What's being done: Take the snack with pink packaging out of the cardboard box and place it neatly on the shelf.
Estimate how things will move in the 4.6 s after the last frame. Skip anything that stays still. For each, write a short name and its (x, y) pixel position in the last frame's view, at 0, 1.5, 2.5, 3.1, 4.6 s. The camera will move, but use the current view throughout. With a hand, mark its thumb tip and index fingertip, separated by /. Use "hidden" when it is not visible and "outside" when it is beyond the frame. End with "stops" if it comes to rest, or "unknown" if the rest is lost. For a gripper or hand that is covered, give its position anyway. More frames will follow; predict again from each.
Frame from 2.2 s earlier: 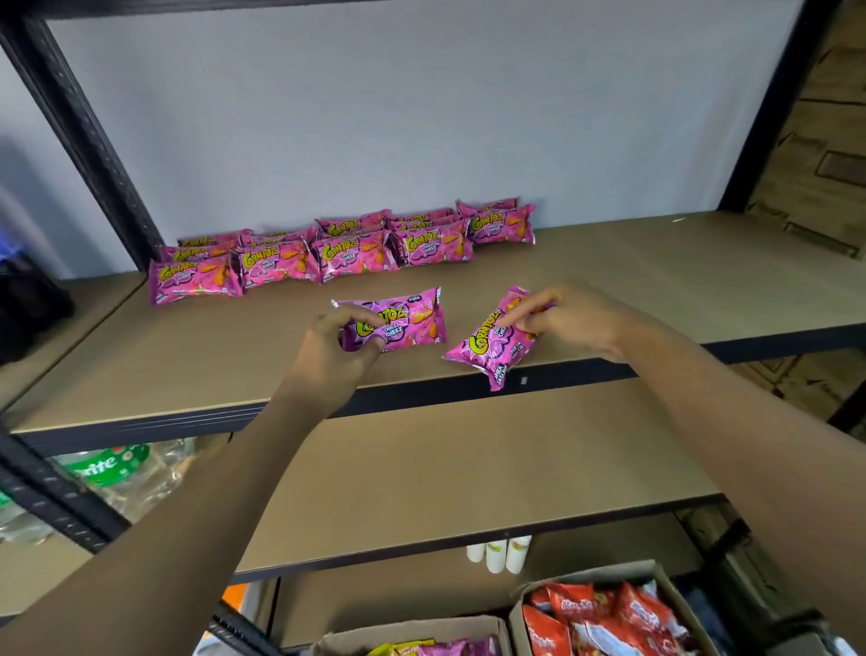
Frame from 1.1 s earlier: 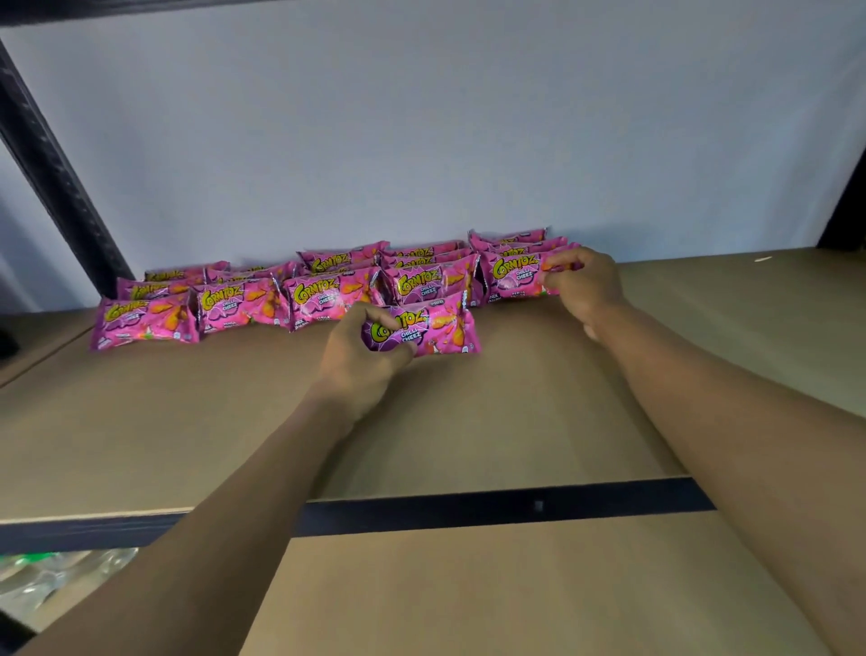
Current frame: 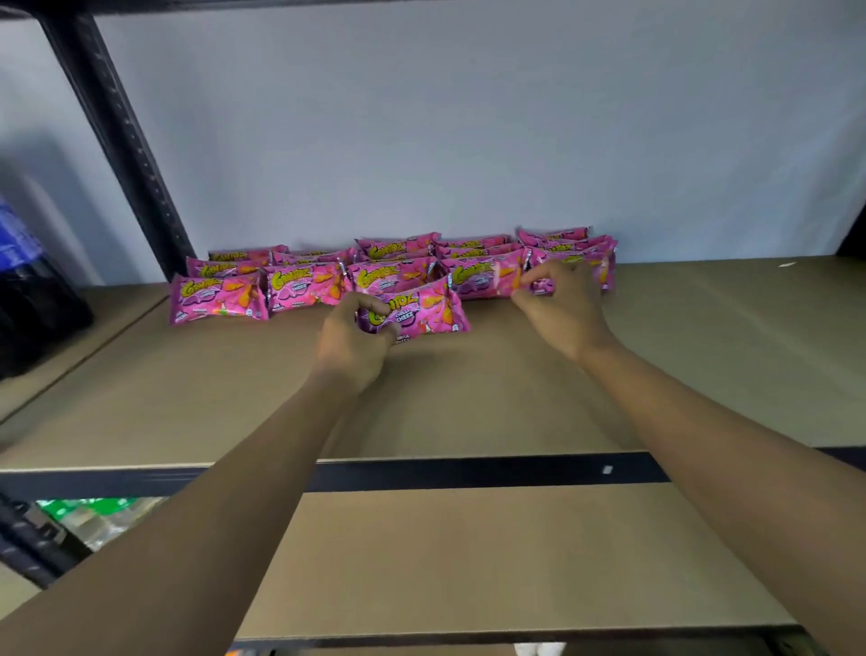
pink snack packet: (414, 311) (225, 300) (202, 303) stops
left hand: (396, 319)/(385, 309) (216, 311)/(180, 310) (192, 325)/(176, 311) (251, 621)/(238, 616) outside
right hand: (514, 286)/(515, 286) (304, 340)/(316, 334) (287, 340)/(295, 335) (294, 641)/(287, 640) outside

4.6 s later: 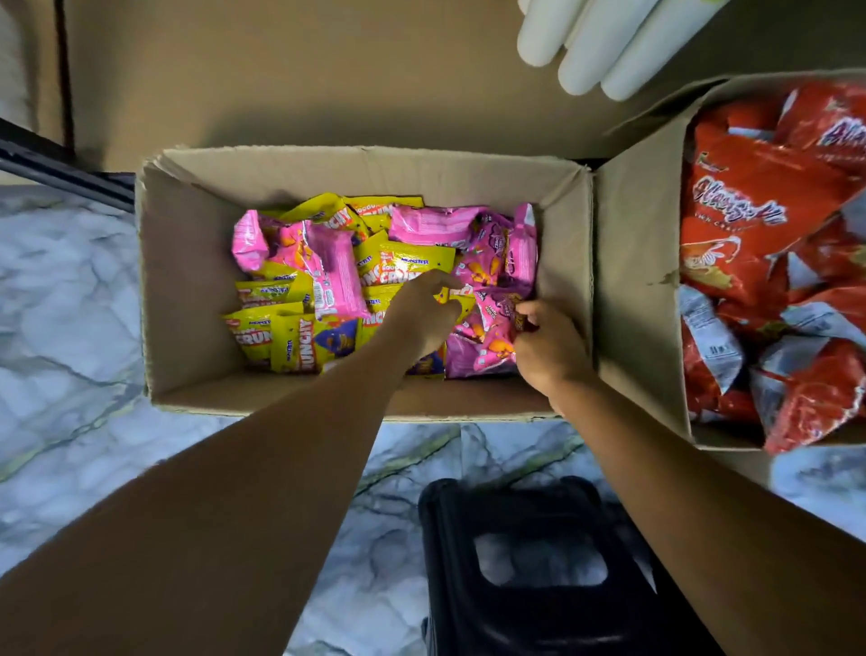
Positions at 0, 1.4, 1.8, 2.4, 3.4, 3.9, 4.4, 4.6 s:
pink snack packet: (487, 331) (457, 347) hidden hidden hidden hidden hidden hidden
right hand: (522, 335)/(518, 309) (477, 365)/(461, 309) unknown

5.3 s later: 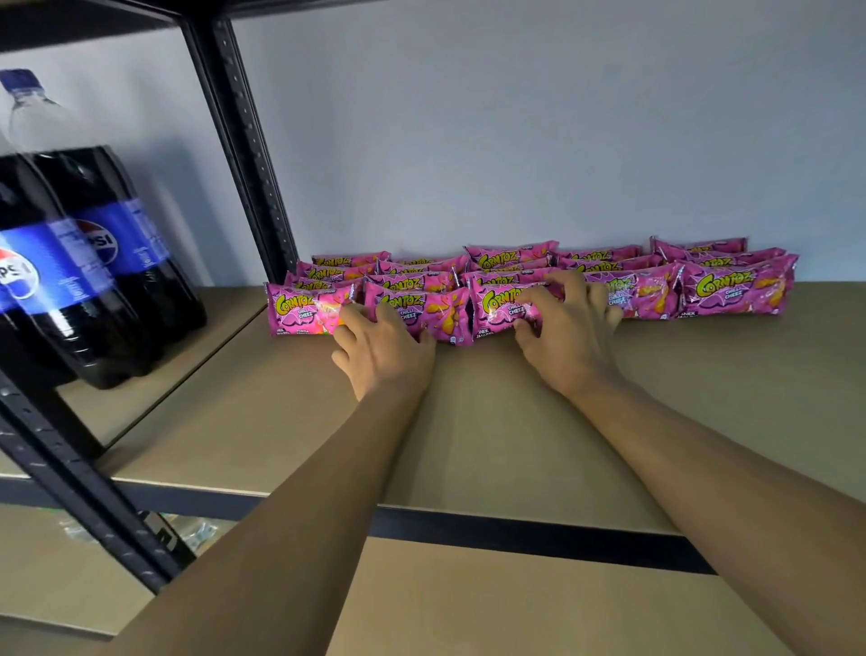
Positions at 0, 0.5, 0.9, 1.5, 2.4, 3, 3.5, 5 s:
left hand: (426, 329)/(396, 325) (425, 330)/(400, 322) (435, 346)/(410, 341) outside outside outside outside outside
right hand: (521, 324)/(523, 301) (518, 327)/(518, 301) (524, 333)/(524, 309) outside outside outside outside outside

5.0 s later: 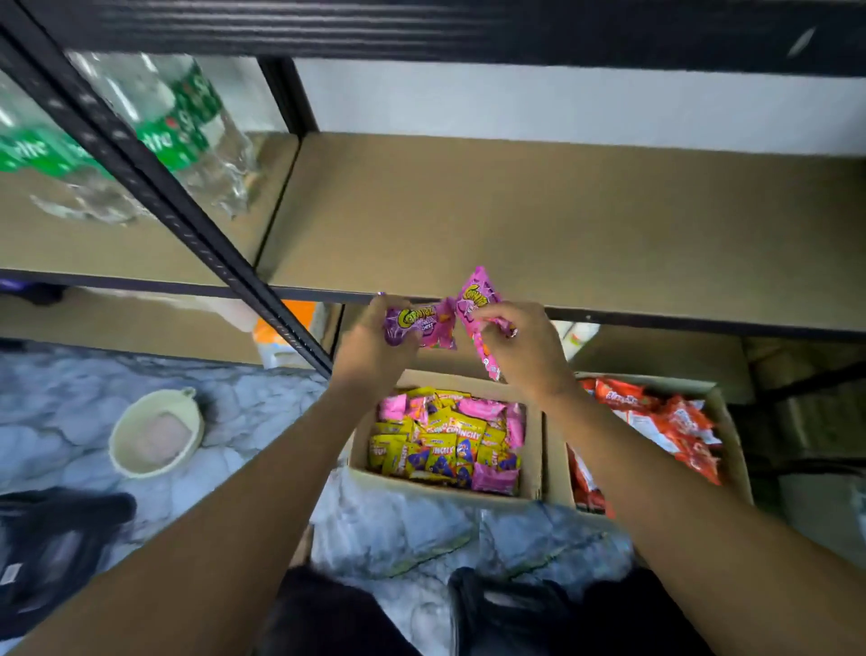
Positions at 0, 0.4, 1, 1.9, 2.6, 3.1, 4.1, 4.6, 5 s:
pink snack packet: (419, 323) (374, 159) outside outside outside outside outside stops
pink snack packet: (482, 315) (508, 142) outside outside outside outside outside stops
left hand: (413, 333)/(409, 310) (336, 158)/(352, 108) outside outside outside outside (428, 252)/(420, 249) (428, 417)/(424, 413) (462, 435)/(461, 430)
right hand: (484, 327)/(470, 321) (525, 180)/(507, 142) outside outside outside outside (474, 274)/(467, 258) (491, 395)/(489, 388) (497, 432)/(497, 427)

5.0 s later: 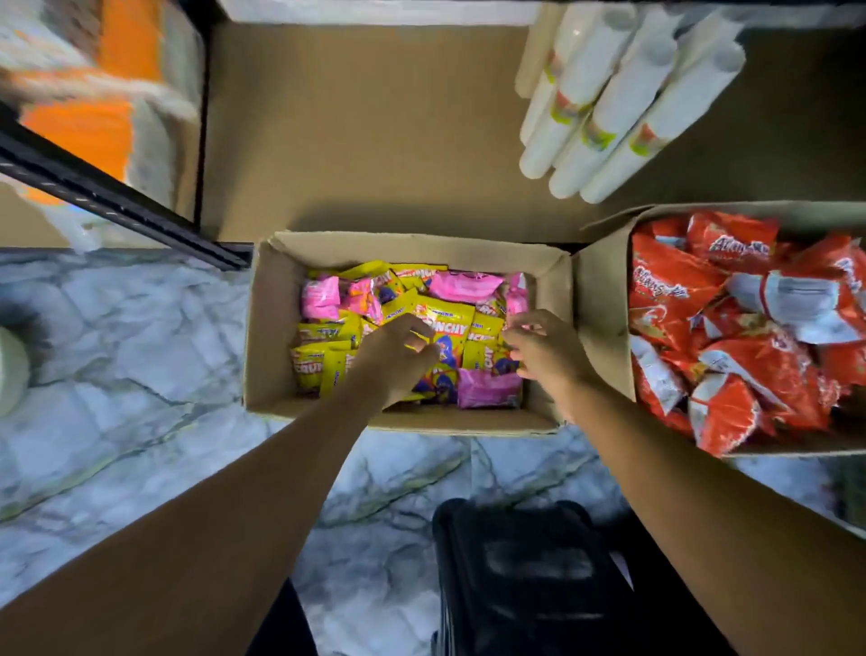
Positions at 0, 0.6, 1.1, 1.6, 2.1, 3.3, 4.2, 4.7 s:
pink snack packet: (464, 285) (464, 285) (460, 290) (435, 300) (430, 292) hidden hidden hidden
left hand: (438, 345)/(435, 336) (461, 311)/(476, 285) (464, 289)/(450, 278) (440, 300)/(428, 292) (438, 298)/(430, 283) unknown
right hand: (501, 333)/(502, 324) (508, 330)/(529, 299) (491, 329)/(508, 310) (489, 346)/(489, 316) (482, 321)/(497, 289) unknown

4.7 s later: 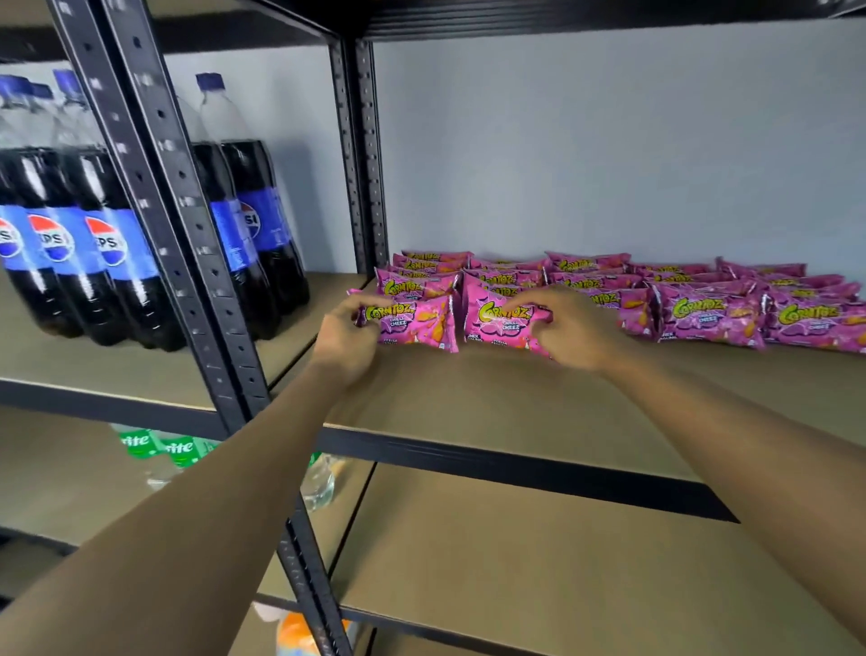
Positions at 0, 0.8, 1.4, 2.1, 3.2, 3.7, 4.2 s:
left hand: (376, 322)/(395, 301) (406, 313)/(397, 304) (403, 316)/(391, 301) (422, 337)/(410, 322) outside outside outside
right hand: (540, 327)/(495, 308) (522, 321)/(504, 303) (514, 320)/(510, 298) (532, 334)/(531, 319) outside outside outside

